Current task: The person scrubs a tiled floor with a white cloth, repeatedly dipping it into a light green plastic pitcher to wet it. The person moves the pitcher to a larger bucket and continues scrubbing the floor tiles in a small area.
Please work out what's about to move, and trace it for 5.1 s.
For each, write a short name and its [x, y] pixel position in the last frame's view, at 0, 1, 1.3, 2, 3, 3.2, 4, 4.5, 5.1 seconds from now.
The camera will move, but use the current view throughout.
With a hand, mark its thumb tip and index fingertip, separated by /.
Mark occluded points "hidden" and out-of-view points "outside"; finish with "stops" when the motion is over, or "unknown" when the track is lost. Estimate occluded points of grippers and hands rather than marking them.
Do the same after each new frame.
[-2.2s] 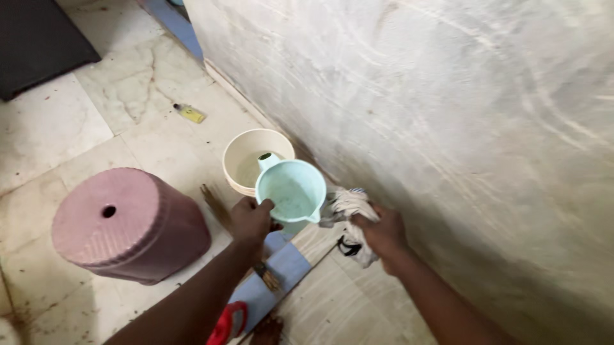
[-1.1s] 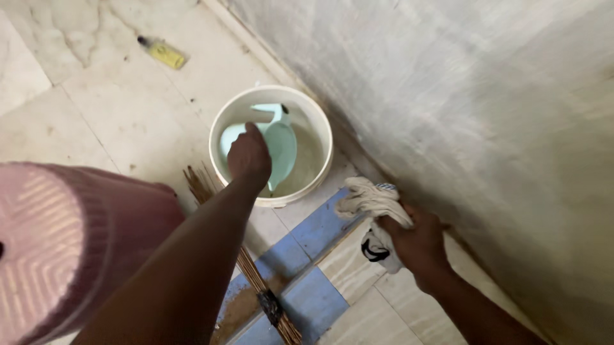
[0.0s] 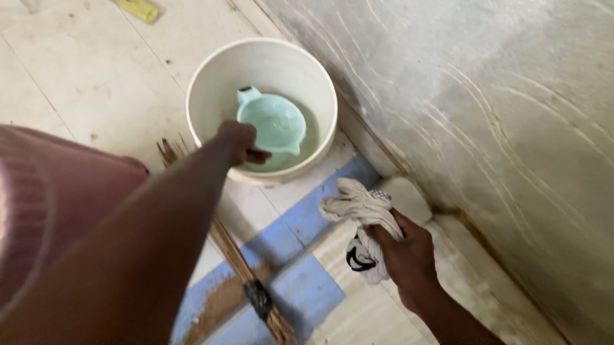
light green plastic pitcher: [272, 124] [295, 142] [418, 279] outside outside outside outside outside outside
white cloth with black trim: [363, 228] outside outside outside outside outside outside outside outside
left hand: [254, 135]/[258, 138] [236, 170]/[238, 153] [336, 330]/[332, 283] outside outside outside outside/[392, 342] outside outside
right hand: [370, 230]/[368, 216] outside/[472, 314] outside outside outside outside outside/[454, 331] outside outside

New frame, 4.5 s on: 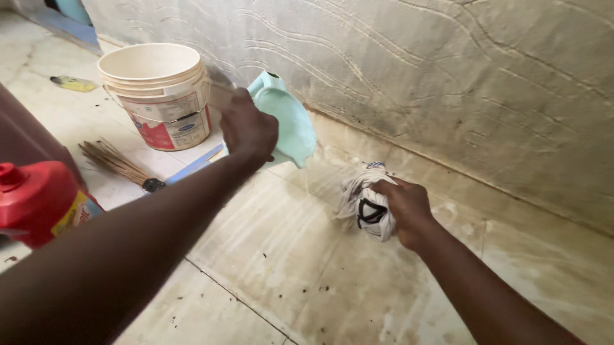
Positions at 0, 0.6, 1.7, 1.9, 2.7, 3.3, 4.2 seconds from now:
light green plastic pitcher: [283, 123] [323, 140] [298, 175] [306, 180] [482, 204] outside [474, 270]
white cloth with black trim: [366, 201] [409, 231] [467, 267] [478, 270] [593, 331] outside outside
left hand: [263, 116]/[257, 107] [300, 122]/[295, 109] [267, 135]/[268, 133] [277, 140]/[278, 141] [444, 167]/[438, 150] [595, 208]/[598, 175] [429, 240]/[422, 238]
right hand: [375, 185]/[373, 179] [414, 216]/[407, 210] [474, 247]/[462, 239] [488, 252]/[475, 247] outside/[606, 308] outside outside

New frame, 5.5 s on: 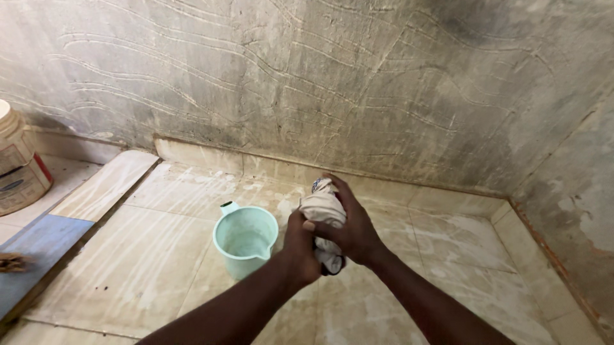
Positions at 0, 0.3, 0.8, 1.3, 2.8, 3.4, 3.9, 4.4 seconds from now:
white cloth with black trim: [324, 220] [329, 236] [369, 178] [354, 207] [328, 264] [363, 253] [348, 238] [316, 237]
left hand: [309, 208]/[335, 210] [314, 219]/[320, 230] [354, 164]/[356, 178] [345, 190]/[331, 203] [330, 251]/[315, 256] [345, 246]/[349, 261] [327, 247]/[331, 229] [309, 252]/[300, 227]
right hand: [309, 223]/[319, 185] [320, 212]/[313, 211] [377, 141]/[366, 149] [364, 178]/[347, 186] [321, 268]/[327, 240] [355, 253]/[361, 240] [346, 241]/[357, 217] [319, 246]/[321, 221]

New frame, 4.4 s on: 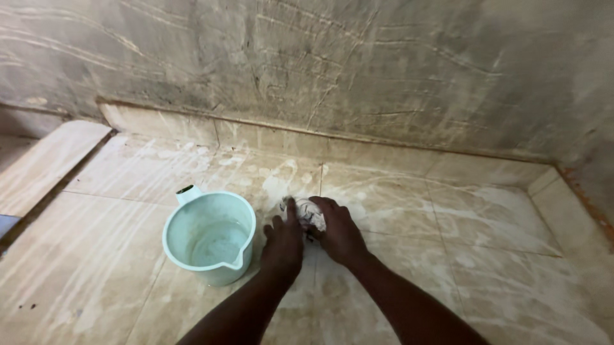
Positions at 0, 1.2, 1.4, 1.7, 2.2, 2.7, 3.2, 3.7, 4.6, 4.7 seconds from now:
white cloth with black trim: [307, 216] [299, 324] outside outside [398, 279] [390, 248] [380, 280] outside [320, 256] [318, 255]
left hand: [298, 234]/[288, 202] [299, 344]/[284, 315] outside/[287, 337] outside [375, 301]/[373, 259] [383, 277]/[378, 245] [359, 300]/[364, 286] outside [272, 263]/[283, 239] [269, 265]/[278, 252]
right hand: [311, 229]/[314, 196] outside/[302, 328] outside outside [402, 294]/[406, 262] [388, 284]/[399, 234] [382, 312]/[385, 272] outside [301, 288]/[329, 249] [302, 286]/[329, 238]

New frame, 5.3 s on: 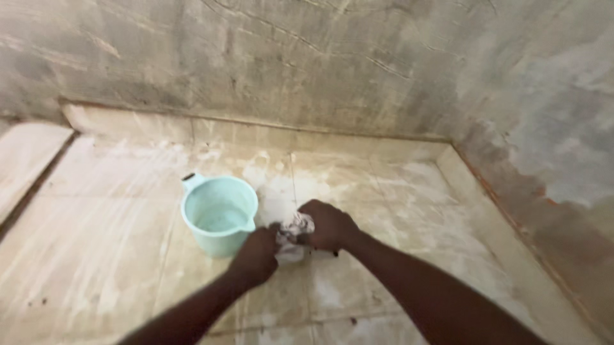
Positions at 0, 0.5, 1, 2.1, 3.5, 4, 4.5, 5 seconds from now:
white cloth with black trim: [295, 235] [299, 235] [290, 248] outside [199, 286] outside [143, 280] [123, 312]
left hand: [271, 253]/[275, 227] [289, 255]/[284, 206] [279, 267]/[278, 242] outside [177, 298]/[183, 278] outside [116, 296]/[121, 279] [91, 331]/[100, 304]
right hand: [291, 242]/[299, 215] [308, 261]/[292, 209] [289, 267]/[286, 233] outside [204, 309]/[203, 270] outside/[165, 344] [151, 308]/[147, 264] [130, 334]/[129, 294]

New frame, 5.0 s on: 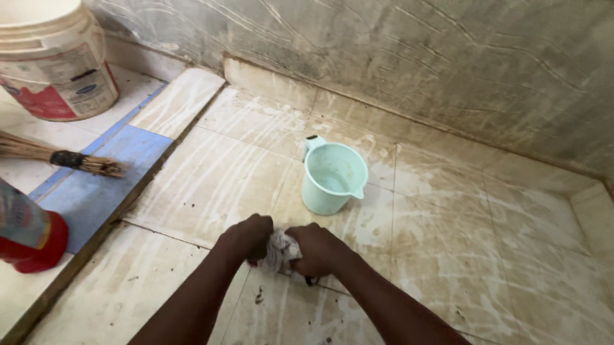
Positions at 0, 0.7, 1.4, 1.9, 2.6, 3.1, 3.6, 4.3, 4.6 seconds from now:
white cloth with black trim: [281, 251] [244, 190] [228, 187] [220, 211] [208, 315] [203, 268] [215, 266] [213, 241] [206, 200]
left hand: [257, 257]/[262, 240] [219, 190]/[224, 184] [206, 190]/[208, 182] [202, 226]/[206, 210] [166, 329]/[176, 316] [162, 244]/[193, 249] [184, 224]/[203, 249] [176, 200]/[180, 217] [194, 206]/[180, 190]
right hand: [290, 269]/[288, 238] [249, 205]/[252, 173] [229, 198]/[230, 171] [225, 227]/[225, 200] [221, 338]/[205, 311] [212, 265]/[210, 247] [202, 225]/[206, 251] [200, 204]/[225, 213] [222, 216]/[225, 175]

